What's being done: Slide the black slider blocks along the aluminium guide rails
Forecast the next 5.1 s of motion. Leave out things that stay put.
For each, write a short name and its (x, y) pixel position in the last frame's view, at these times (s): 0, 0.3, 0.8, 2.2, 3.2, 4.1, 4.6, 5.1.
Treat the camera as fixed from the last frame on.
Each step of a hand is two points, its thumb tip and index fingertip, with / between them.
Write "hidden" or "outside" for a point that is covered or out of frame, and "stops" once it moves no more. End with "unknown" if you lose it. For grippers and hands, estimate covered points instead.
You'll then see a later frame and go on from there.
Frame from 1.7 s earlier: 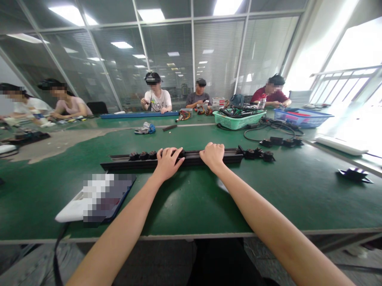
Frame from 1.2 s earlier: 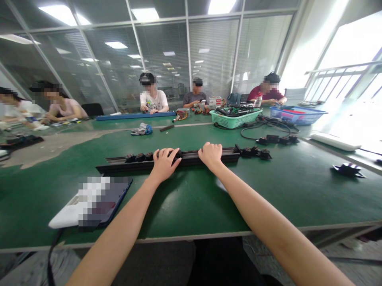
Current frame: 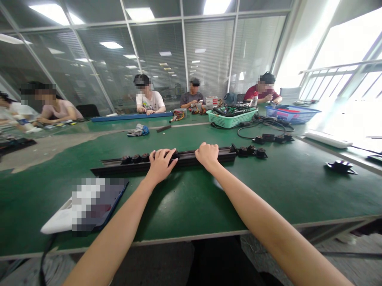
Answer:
black slider block: (207, 150) (207, 151) (207, 150) (209, 150) (212, 151) (215, 149) stops
right hand: (200, 149)/(203, 150) (197, 149)/(203, 150) (199, 149)/(203, 150) (203, 149)/(205, 149) (202, 150)/(207, 150) (204, 149)/(211, 149) stops

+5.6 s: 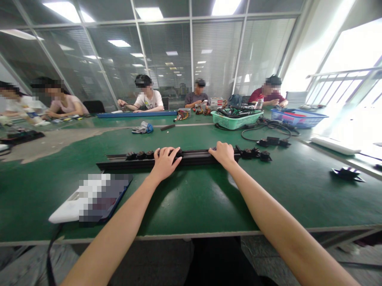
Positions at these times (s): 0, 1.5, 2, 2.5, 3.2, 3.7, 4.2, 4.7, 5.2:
black slider block: (223, 149) (226, 150) (228, 150) (229, 150) (231, 150) (232, 150) (233, 150) (235, 150) (240, 150)
right hand: (211, 148)/(217, 149) (214, 149)/(220, 151) (216, 149)/(222, 151) (219, 149)/(223, 151) (222, 148)/(228, 149) (223, 149)/(227, 150) (224, 149)/(227, 150) (226, 149)/(229, 149) (231, 148)/(235, 149)

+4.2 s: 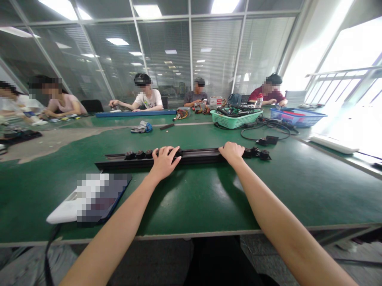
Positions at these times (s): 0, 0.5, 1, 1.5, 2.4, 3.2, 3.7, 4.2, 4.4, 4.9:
black slider block: (232, 149) (234, 149) (240, 149) (248, 150) (248, 151) stops
left hand: (179, 157)/(180, 148) (179, 157)/(180, 149) (179, 157)/(179, 149) (179, 157)/(179, 149) (179, 158)/(180, 149) (178, 156)/(179, 148) (168, 153)/(171, 148) stops
right hand: (224, 148)/(226, 149) (225, 148)/(229, 149) (231, 148)/(235, 148) (236, 147)/(242, 148) (238, 148)/(243, 148) (216, 142)/(216, 140) (174, 153)/(179, 150) (177, 152)/(181, 151) (177, 153)/(181, 151) (177, 153)/(184, 152)

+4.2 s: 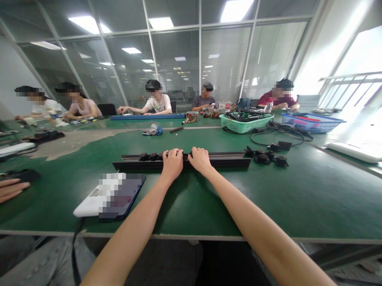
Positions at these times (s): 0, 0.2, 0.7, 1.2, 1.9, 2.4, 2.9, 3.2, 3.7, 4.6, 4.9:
black slider block: (191, 156) (191, 156) (194, 154) (194, 154) (195, 155) (197, 155) (198, 154) (199, 154) (200, 154) (202, 154) (204, 153)
right hand: (190, 155)/(193, 153) (190, 155)/(193, 154) (190, 156)/(196, 155) (190, 155)/(196, 155) (190, 156)/(197, 156) (194, 155)/(198, 155) (193, 154)/(199, 154) (195, 154)/(200, 154) (197, 154)/(201, 153) stops

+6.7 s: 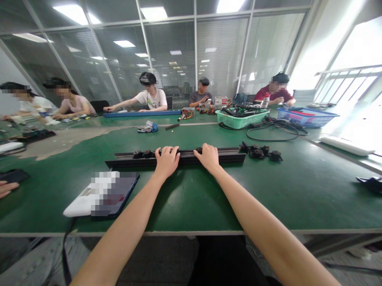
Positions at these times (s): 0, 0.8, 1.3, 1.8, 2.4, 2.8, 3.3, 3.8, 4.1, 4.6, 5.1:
black slider block: (201, 150) (203, 150) (204, 150) (205, 149) (206, 149) (207, 149) (208, 149) (209, 149) stops
right hand: (196, 151)/(202, 151) (199, 150)/(203, 150) (199, 150)/(204, 150) (202, 150)/(206, 149) (202, 150)/(207, 149) (203, 151)/(208, 149) (203, 151)/(209, 149) (205, 150)/(210, 148) (206, 150)/(211, 148) stops

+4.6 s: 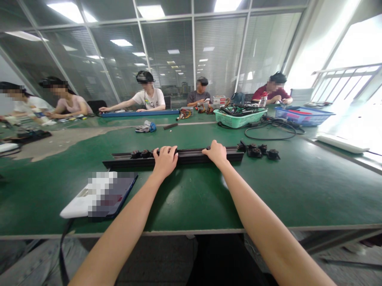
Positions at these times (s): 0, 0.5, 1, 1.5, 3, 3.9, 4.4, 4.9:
black slider block: (209, 148) (210, 148) (212, 148) (214, 148) (222, 147) (224, 147) (227, 147) (231, 147)
right hand: (205, 150)/(211, 147) (205, 150)/(212, 147) (207, 149)/(213, 147) (208, 149)/(215, 146) (216, 149)/(221, 146) (219, 149)/(225, 145) (221, 149)/(227, 145) (224, 149)/(231, 146)

